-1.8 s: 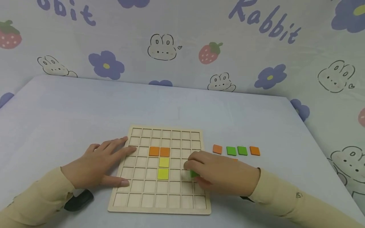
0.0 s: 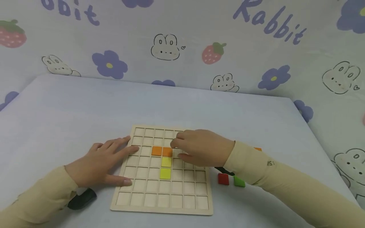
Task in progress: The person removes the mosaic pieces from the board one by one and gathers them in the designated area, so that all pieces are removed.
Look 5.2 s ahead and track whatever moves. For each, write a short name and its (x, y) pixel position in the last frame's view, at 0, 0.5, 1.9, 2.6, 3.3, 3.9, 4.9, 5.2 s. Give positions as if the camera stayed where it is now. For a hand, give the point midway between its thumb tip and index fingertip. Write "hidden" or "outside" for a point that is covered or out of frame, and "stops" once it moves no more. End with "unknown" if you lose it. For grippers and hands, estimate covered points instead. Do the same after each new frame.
orange square tile: (167, 152) (166, 152) (200, 145) (247, 162) (247, 165) hidden hidden hidden
right hand: (180, 148) (172, 148) (205, 146) (247, 163) (241, 159) (192, 157) (169, 162) (170, 161)

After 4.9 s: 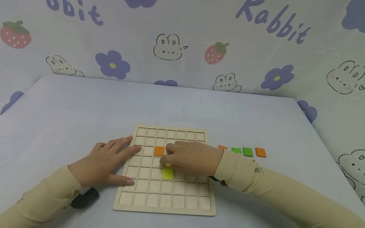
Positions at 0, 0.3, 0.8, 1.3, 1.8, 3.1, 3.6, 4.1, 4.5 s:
yellow square tile: (168, 164) (168, 163) (204, 162) (227, 196) (229, 197) stops
right hand: (172, 162) (173, 161) (206, 160) (230, 192) (232, 193) (164, 147) (163, 150) stops

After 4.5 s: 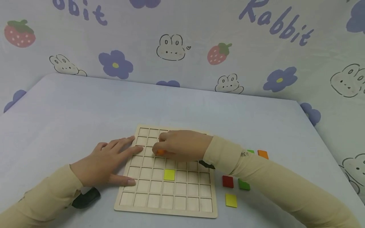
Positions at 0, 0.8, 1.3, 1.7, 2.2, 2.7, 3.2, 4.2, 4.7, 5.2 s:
orange square tile: (161, 153) (235, 180) (251, 202) stops
yellow square tile: (169, 175) (169, 175) (169, 175) (169, 175) (169, 175) (169, 175) (169, 174) (189, 168) (247, 175) (258, 186)
right hand: (164, 152) (238, 182) (251, 203) (250, 203) (221, 191) (179, 170) (173, 171) (196, 166) (246, 178) (255, 186)

